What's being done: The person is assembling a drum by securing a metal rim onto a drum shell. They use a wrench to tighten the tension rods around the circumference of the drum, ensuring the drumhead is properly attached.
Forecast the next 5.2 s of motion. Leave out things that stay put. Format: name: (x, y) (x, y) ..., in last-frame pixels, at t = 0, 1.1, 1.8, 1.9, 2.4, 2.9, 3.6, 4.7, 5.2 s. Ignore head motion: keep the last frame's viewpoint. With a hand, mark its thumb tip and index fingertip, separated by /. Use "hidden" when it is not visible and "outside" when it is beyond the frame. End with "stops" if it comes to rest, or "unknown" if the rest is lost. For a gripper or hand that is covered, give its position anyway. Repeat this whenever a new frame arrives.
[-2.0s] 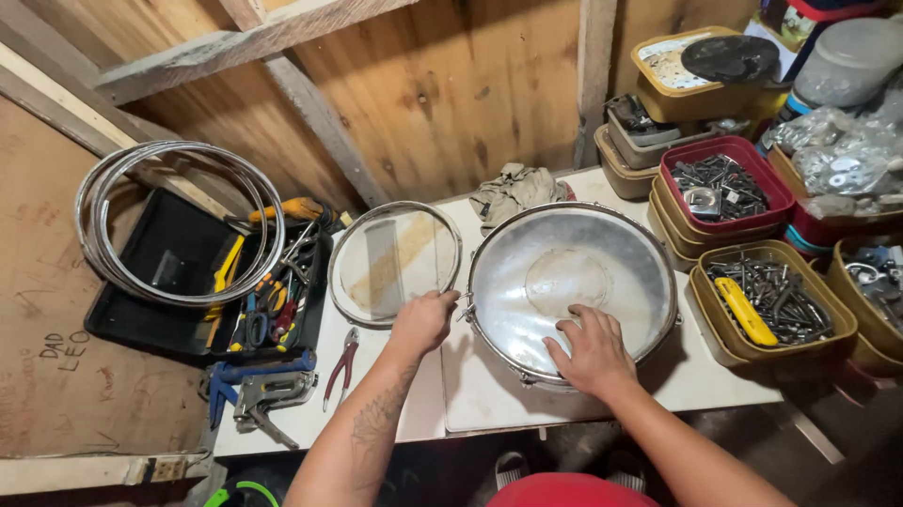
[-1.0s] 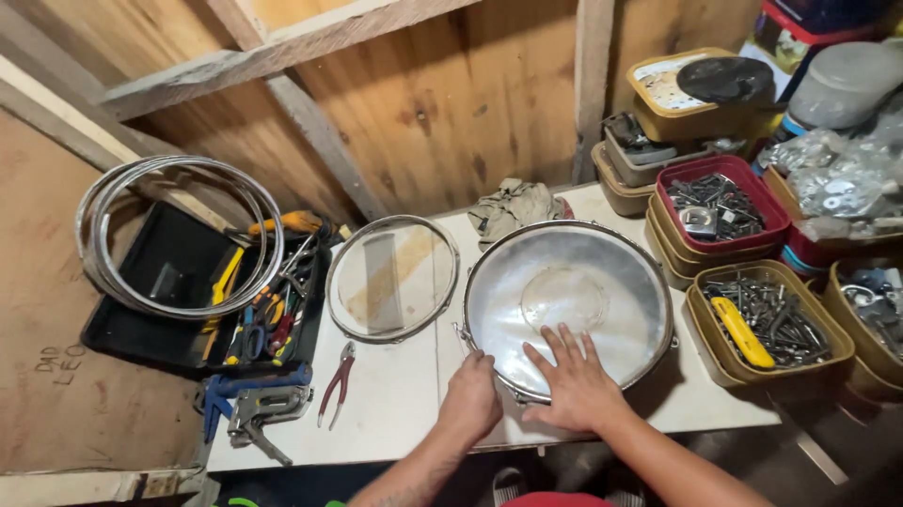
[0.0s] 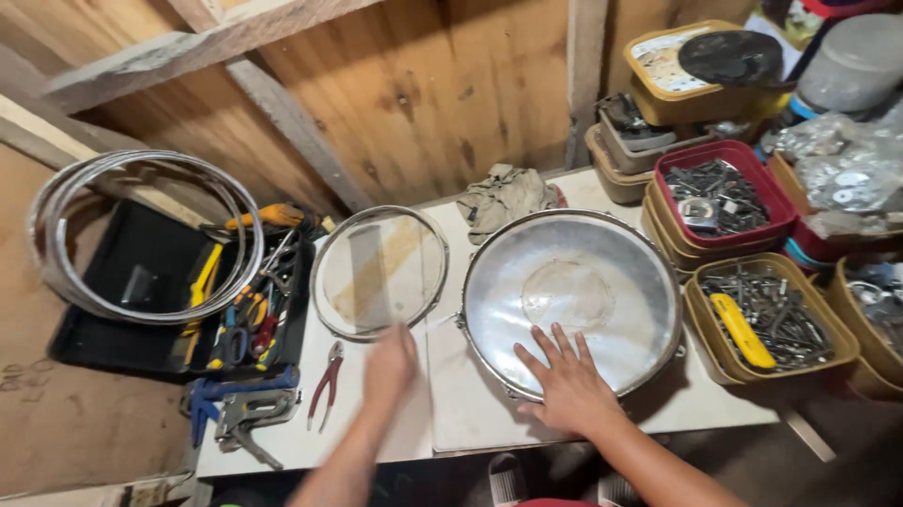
metal drum with clear head and chrome rim: (571, 304) (571, 304) (571, 304) (571, 304) (571, 304) (571, 304) (562, 310) (553, 309) (553, 309)
left hand: (407, 335)/(407, 337) (509, 315)/(507, 317) (529, 332)/(504, 339) (508, 275)/(503, 277) (431, 352)/(428, 351) (483, 332)/(488, 338) (451, 302)/(449, 301) (454, 346)/(450, 337) (422, 342)/(430, 335)
right hand: (519, 409)/(515, 345) (524, 412)/(520, 352) (523, 412)/(521, 351) (524, 415)/(516, 350) (524, 413)/(516, 348) (529, 415)/(531, 371) (591, 416)/(604, 396) (536, 367)/(549, 353) (536, 367)/(549, 354)

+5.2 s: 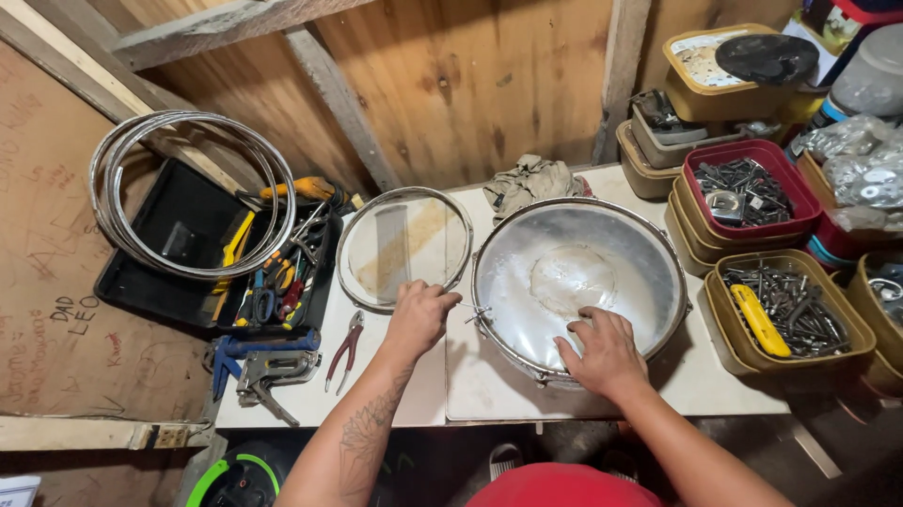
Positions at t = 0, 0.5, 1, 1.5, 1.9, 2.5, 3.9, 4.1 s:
small silver wrench: hidden hidden hidden (420, 340) hidden hidden (395, 342) (395, 342)
left hand: (449, 308)/(457, 302) (453, 304)/(460, 301) (445, 337)/(451, 312) (411, 361)/(409, 344) (473, 308)/(481, 308) (488, 305)/(463, 307) (472, 307)/(474, 314) (493, 325)/(476, 326)
right hand: (558, 340)/(572, 329) (554, 346)/(570, 329) (536, 378)/(548, 314) (530, 375)/(546, 316) (533, 378)/(545, 318) (532, 377)/(545, 319) (533, 380)/(546, 321) (543, 393)/(553, 328)

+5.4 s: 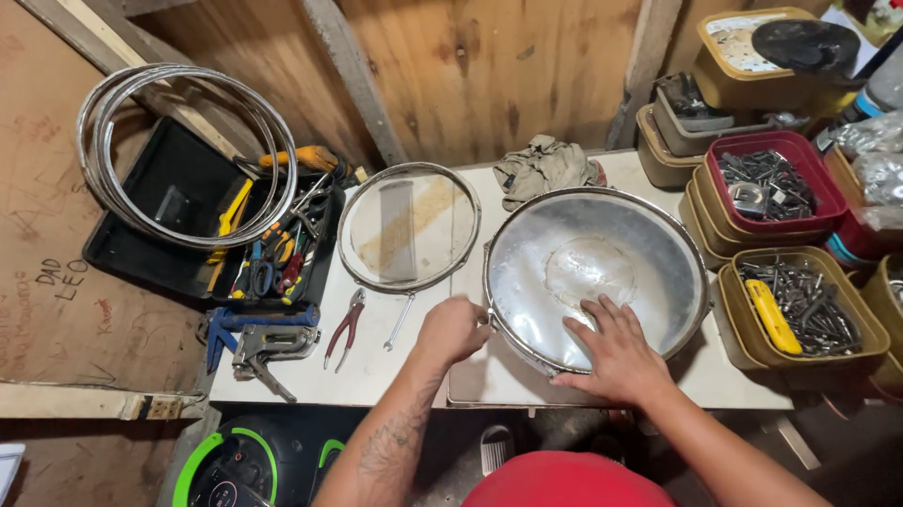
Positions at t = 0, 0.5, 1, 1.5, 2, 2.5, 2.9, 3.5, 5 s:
left hand: (486, 330)/(484, 326) (494, 301)/(491, 300) (483, 293)/(485, 317) (488, 326)/(494, 322) (490, 318)/(492, 315) (488, 325)/(490, 315) (495, 327)/(497, 316) (493, 330)/(493, 322) (491, 328)/(495, 327)
right hand: (553, 386)/(565, 322) (552, 384)/(565, 320) (555, 373)/(566, 317) (494, 321)/(485, 311) (493, 304)/(496, 285) (483, 325)/(490, 308) (485, 303)/(494, 293) (489, 328)/(483, 299) (493, 312)/(477, 290)

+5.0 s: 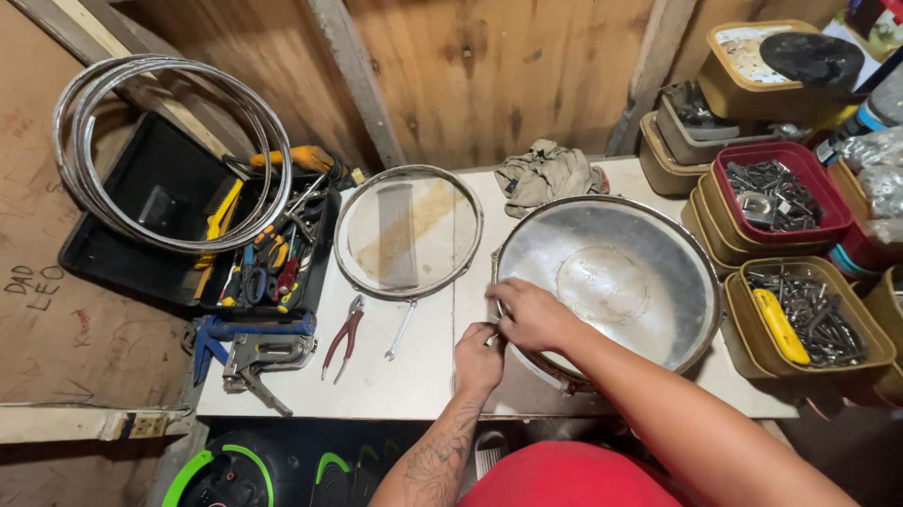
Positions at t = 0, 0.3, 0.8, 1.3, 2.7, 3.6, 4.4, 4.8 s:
metal drum with clear head and chrome rim: (608, 290) (608, 290) (608, 290) (608, 290) (587, 276) stops
small metal drum key: (501, 310) hidden hidden hidden hidden (520, 339) (509, 340) (517, 331)
left hand: (499, 335)/(504, 334) (502, 338)/(502, 326) (508, 337)/(509, 334) (497, 339)/(493, 323) (529, 340)/(524, 312) (509, 359)/(509, 345) (504, 356)/(512, 351) (514, 355)/(517, 359)
right hand: (506, 320)/(488, 297) (505, 323)/(498, 329) (503, 328)/(509, 337) (513, 339)/(490, 326) (516, 369)/(518, 363) (516, 343)/(513, 328) (517, 344)/(506, 335) (520, 348)/(506, 321)

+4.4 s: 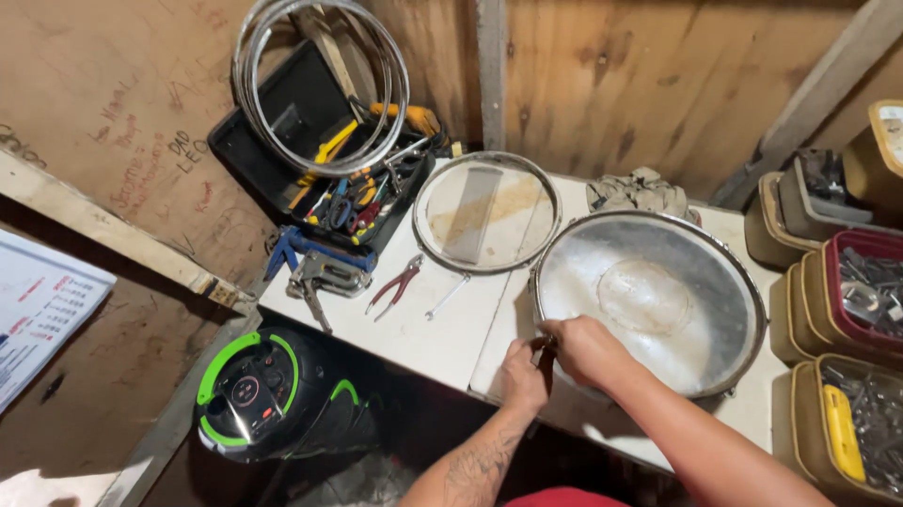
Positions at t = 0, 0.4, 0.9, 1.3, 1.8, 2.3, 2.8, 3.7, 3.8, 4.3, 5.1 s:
right hand: (551, 345)/(543, 333) (553, 349)/(548, 321) (553, 347)/(549, 350) (555, 344)/(538, 342) (555, 349)/(544, 338) (558, 346)/(549, 350) (549, 354)/(544, 337) (553, 349)/(556, 344) (551, 348)/(550, 343) (554, 346)/(548, 342) (600, 358)/(598, 354)

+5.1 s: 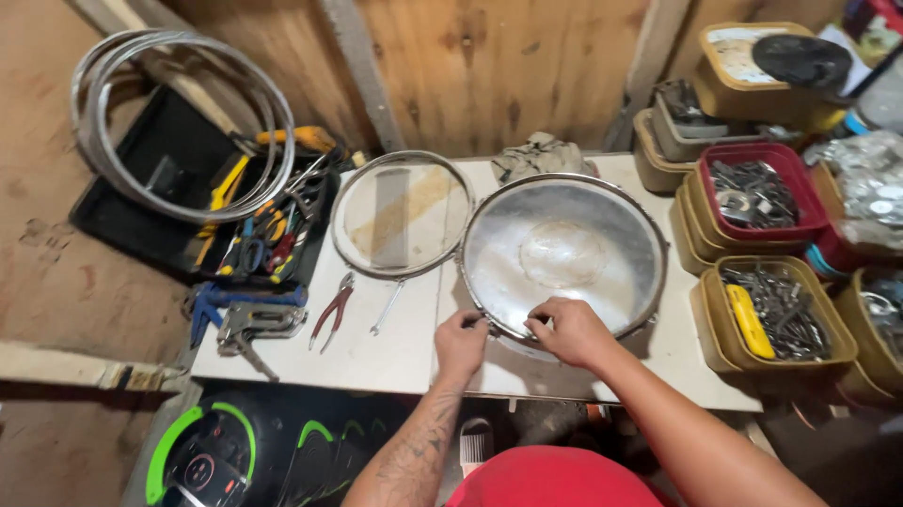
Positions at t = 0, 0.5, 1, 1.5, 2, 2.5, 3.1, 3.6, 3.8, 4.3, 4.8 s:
metal drum with clear head and chrome rim: (563, 261) (567, 261) (569, 259) (569, 259) (569, 259) (569, 259) (563, 263) (575, 273) stops
yellow utility knife: (749, 323) (749, 323) (744, 312) (786, 307) (779, 236) (768, 194) stops
small metal drum key: (471, 321) (463, 322) (569, 338) (725, 301) (604, 330) (488, 358) (468, 317) (453, 287) (465, 293) hidden hidden
left hand: (484, 321)/(481, 314) (481, 322)/(475, 315) (589, 345)/(585, 327) (742, 305)/(751, 296) (612, 396)/(617, 390) (507, 358)/(499, 347) (450, 287)/(449, 282) (464, 290)/(459, 275) (475, 300)/(477, 288) (482, 290)/(478, 283) (485, 289)/(473, 297)
right hand: (530, 322)/(529, 318) (564, 356)/(565, 351) (750, 342)/(764, 333) (802, 329)/(805, 322) (798, 252)/(788, 254) (573, 320)/(557, 316) (574, 336)/(661, 320) (627, 332)/(689, 291) (620, 325)/(684, 286) (582, 328)/(595, 292) (580, 327)/(595, 296)

